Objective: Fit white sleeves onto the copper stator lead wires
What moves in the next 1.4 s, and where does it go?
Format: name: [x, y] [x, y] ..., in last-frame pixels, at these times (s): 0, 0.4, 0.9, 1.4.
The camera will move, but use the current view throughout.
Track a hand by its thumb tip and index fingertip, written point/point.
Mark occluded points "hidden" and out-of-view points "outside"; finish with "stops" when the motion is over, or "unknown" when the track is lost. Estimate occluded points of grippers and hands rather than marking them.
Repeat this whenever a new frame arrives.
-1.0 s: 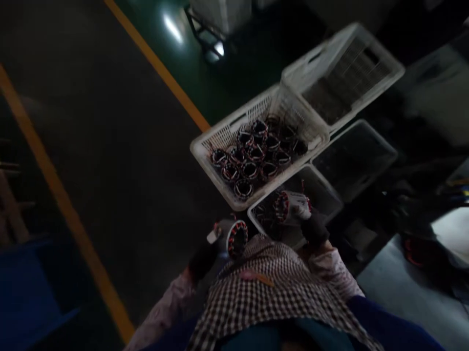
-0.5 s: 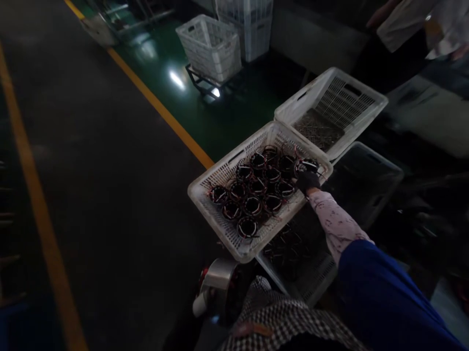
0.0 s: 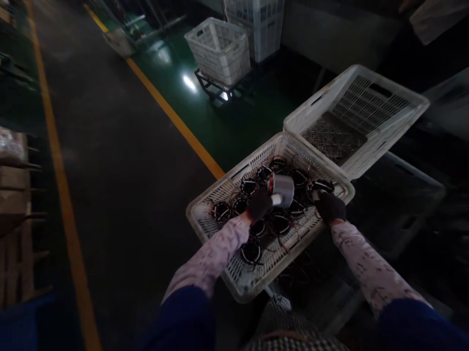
small silver stator with wound coils: [281, 190] [280, 164] hidden hidden
left hand: [279, 193]/[279, 186] [288, 165]/[283, 168] unknown

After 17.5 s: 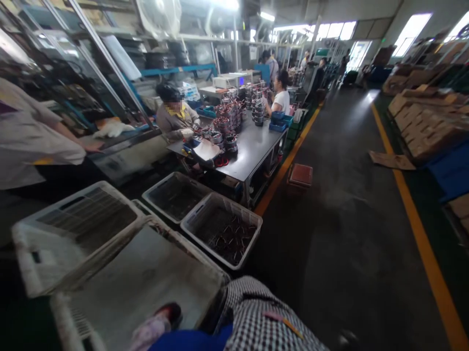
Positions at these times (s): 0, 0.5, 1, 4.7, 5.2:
thin metal hand tool: hidden hidden hidden [276, 107] [263, 113]

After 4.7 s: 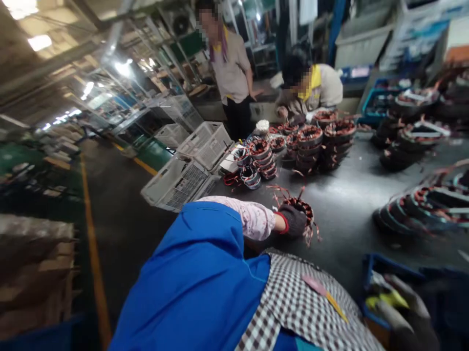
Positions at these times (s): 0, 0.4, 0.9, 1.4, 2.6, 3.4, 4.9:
copper-wound stator with loose leads: [297, 216] [298, 212] [296, 214] [295, 213] [292, 212] [288, 211] [298, 211]
thin metal hand tool: [383, 298] [325, 230] [320, 228] [315, 228] [317, 219] [314, 226] hidden
left hand: [302, 229]/[295, 223] [304, 232]/[293, 220] [301, 232]/[291, 221] [297, 231]/[291, 220] [292, 232]/[283, 218] [286, 229]/[280, 216] [292, 227]/[291, 223]
right hand: [367, 284]/[361, 260] [333, 250]/[328, 235] [330, 246]/[323, 233] [318, 236]/[310, 225] [319, 223]/[311, 217] [320, 237]/[313, 230] unknown

